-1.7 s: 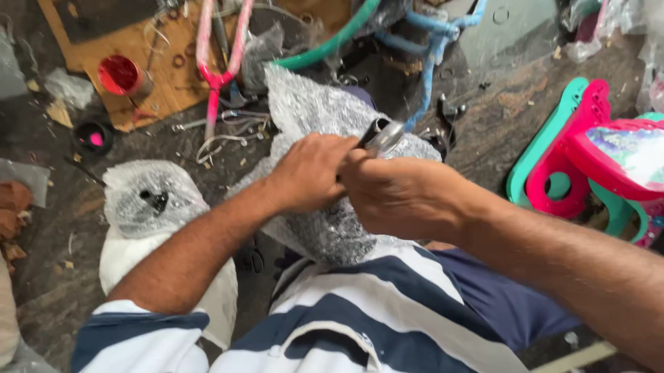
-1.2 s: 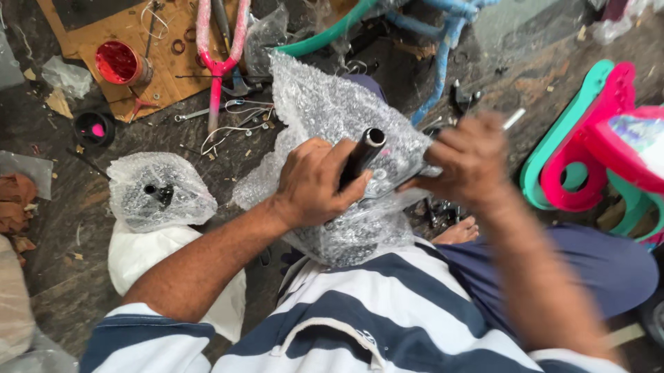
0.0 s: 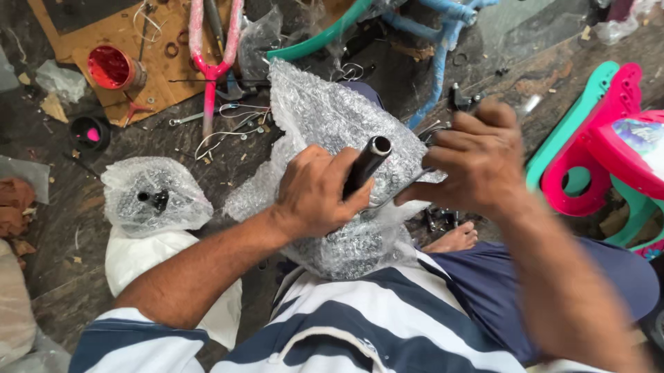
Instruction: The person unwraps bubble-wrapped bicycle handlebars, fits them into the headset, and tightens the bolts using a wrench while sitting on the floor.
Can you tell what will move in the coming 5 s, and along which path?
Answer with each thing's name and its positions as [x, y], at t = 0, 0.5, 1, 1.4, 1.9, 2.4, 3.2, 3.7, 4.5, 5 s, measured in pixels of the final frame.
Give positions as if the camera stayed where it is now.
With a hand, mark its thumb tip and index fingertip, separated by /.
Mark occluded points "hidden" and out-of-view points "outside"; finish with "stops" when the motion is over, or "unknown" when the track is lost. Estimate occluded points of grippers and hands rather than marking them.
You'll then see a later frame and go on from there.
bubble-wrapped bicycle seat with black post: [337, 176] [340, 181] [339, 170] [339, 175] [325, 175] [333, 159] [391, 229] [378, 267] [364, 257] [356, 247]
silver ring wrench: [456, 153] [462, 142] [455, 150] [481, 151] [391, 157] [458, 139] [596, 204] [508, 177] [464, 196] [509, 220]
left hand: [371, 178]/[358, 164] [377, 168]/[360, 152] [370, 173]/[359, 158] [369, 171]/[354, 155] [373, 169]/[356, 161] [373, 172]/[363, 153] [378, 217]/[372, 195] [408, 190]/[401, 191] [384, 218]/[400, 231] [406, 193]/[409, 215]
right hand: [408, 195]/[433, 178] [433, 163]/[461, 166] [407, 187]/[437, 172] [416, 192]/[461, 174] [394, 181]/[416, 196] [412, 168]/[440, 169] [531, 218]/[592, 192] [471, 193]/[513, 208] [454, 220]/[486, 197] [473, 223]/[498, 241]

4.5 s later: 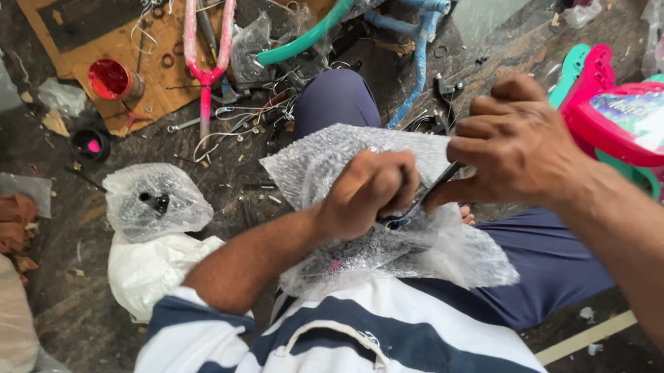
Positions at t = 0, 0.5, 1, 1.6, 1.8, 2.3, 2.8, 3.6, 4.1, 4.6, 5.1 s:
bubble-wrapped bicycle seat with black post: [368, 218] [355, 206] [362, 209] [369, 230] [362, 219] [319, 157] [288, 177] [113, 148] [155, 154] [146, 147] [163, 117]
silver ring wrench: [456, 166] [481, 169] [470, 167] [601, 195] [596, 190] [442, 113] [399, 162] [387, 177] stops
left hand: [386, 172]/[400, 195] [405, 148]/[407, 178] [411, 153]/[411, 180] [440, 117]/[410, 89] [441, 127]/[418, 110] [407, 107]/[414, 118] [413, 149]/[400, 148] [127, 95]/[111, 104] [163, 146]/[128, 135] [196, 134]/[175, 120] [272, 46]/[266, 38]
right hand: [448, 189]/[477, 164] [466, 183]/[491, 195] [422, 196]/[468, 162] [501, 177]/[569, 141] [451, 176]/[527, 154] [434, 144]/[446, 148] [403, 188]/[423, 158] [381, 179]/[378, 173] [385, 185]/[386, 174] [399, 162]/[407, 154] [400, 168]/[408, 161]

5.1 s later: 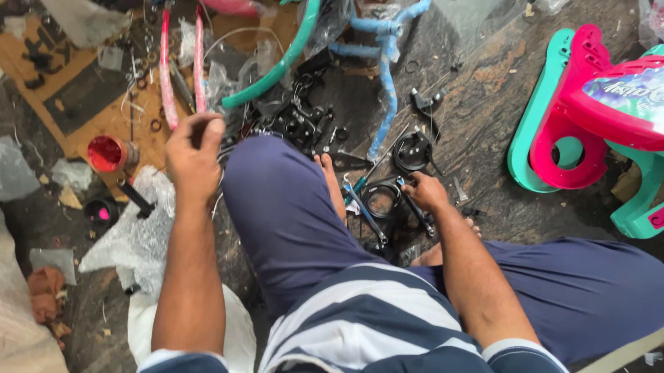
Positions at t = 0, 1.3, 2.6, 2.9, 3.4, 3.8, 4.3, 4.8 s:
blue-wrapped handlebar with stem: [389, 29] [461, 40] [456, 76] [421, 53] [434, 61] [434, 89] [477, 74] [459, 123]
left hand: [224, 121]/[219, 113] [401, 161]/[382, 120] [393, 92]/[380, 64] [362, 95]/[336, 79] [368, 109]/[342, 93] [373, 117]/[348, 101] [399, 116]/[381, 100] [401, 142]/[400, 127]
right hand: [403, 187]/[411, 177] [430, 111]/[425, 123] [526, 147]/[549, 156] [509, 170]/[523, 168] [519, 158]/[526, 154] [471, 178]/[479, 178] [485, 134]/[501, 142] [481, 175]/[496, 183]

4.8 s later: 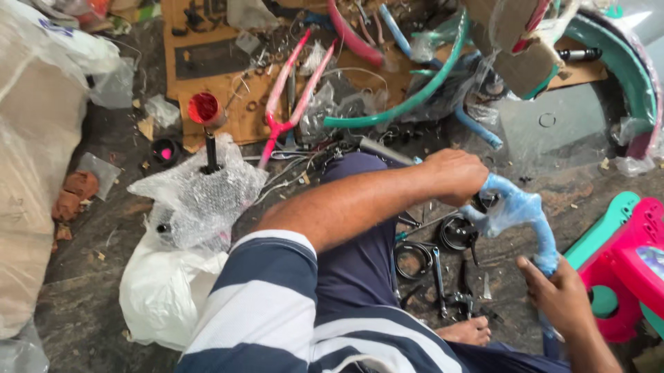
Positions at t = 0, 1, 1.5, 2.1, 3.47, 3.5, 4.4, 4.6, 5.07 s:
blue-wrapped handlebar with stem: [522, 205] [561, 172] [561, 158] [603, 140] [567, 202] [564, 203] [640, 215] [616, 206] [618, 152]
left hand: [466, 199]/[469, 186] [488, 176]/[489, 158] [489, 161]/[477, 142] [539, 150]/[521, 141] outside outside [576, 177]/[642, 128] [513, 158]/[502, 133] [486, 197]/[466, 184]
right hand: [520, 259]/[531, 272] [563, 251]/[609, 255] [566, 278]/[578, 258] [633, 235]/outside [629, 186]/[564, 186] [628, 184]/[563, 184] [621, 222]/[639, 190] [656, 238]/[615, 182] [570, 211]/outside

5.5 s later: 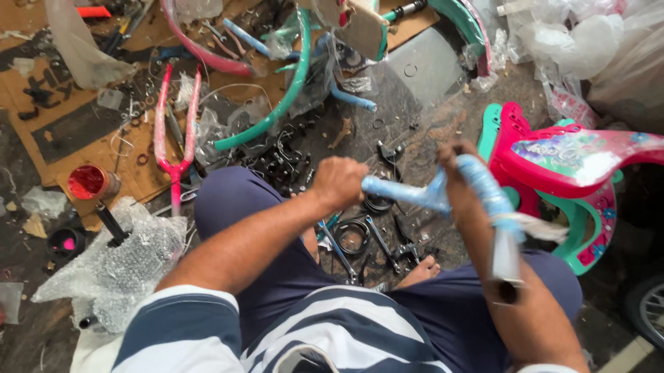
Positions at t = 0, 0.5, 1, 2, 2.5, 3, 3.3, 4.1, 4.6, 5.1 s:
blue-wrapped handlebar with stem: [448, 189] [407, 184] [414, 165] [403, 104] [469, 141] [443, 177] [434, 197] [431, 193] [447, 169] [445, 155]
left hand: [359, 190]/[357, 183] [378, 203]/[372, 196] [370, 178]/[378, 165] [372, 158]/[363, 139] [409, 126]/[393, 123] [382, 192]/[376, 183] [380, 202]/[375, 192] [386, 205]/[366, 203] [397, 173]/[383, 158] [396, 143]/[376, 131]
right hand: [443, 151]/[443, 152] [392, 153]/[398, 160] [401, 130]/[409, 141] [431, 166]/[450, 169] [548, 188]/[561, 174] [497, 246]/[496, 235] [480, 256]/[482, 248] [474, 258]/[480, 258] [522, 228]/[531, 235] [517, 209]/[534, 211]

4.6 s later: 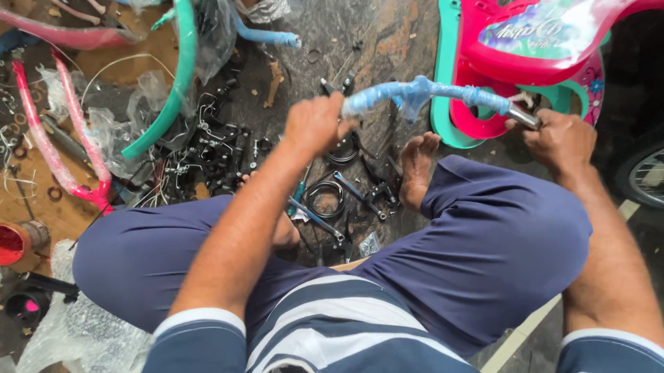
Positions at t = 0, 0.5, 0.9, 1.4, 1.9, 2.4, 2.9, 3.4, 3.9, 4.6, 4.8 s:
blue-wrapped handlebar with stem: [415, 91] [407, 77] [406, 78] [405, 68] [369, 56] [287, 147] [279, 201] [264, 191] [274, 163] [308, 129] [314, 124]
left hand: [356, 125]/[334, 110] [340, 88]/[312, 80] [334, 78]/[315, 67] [325, 69]/[306, 50] [384, 97]/[350, 53] [282, 153]/[310, 116] [219, 186]/[284, 174] [191, 175]/[276, 165] [248, 143]/[276, 145] [311, 102]/[325, 118] [322, 99]/[319, 110]
right hand: [519, 128]/[531, 132] [509, 111]/[530, 104] [514, 100]/[536, 102] [513, 105]/[523, 104] [470, 156]/[487, 164] [393, 207]/[403, 188] [317, 217]/[310, 176] [297, 203]/[284, 171] [294, 170]/[284, 142] [307, 139]/[303, 123] [316, 134]/[315, 126]

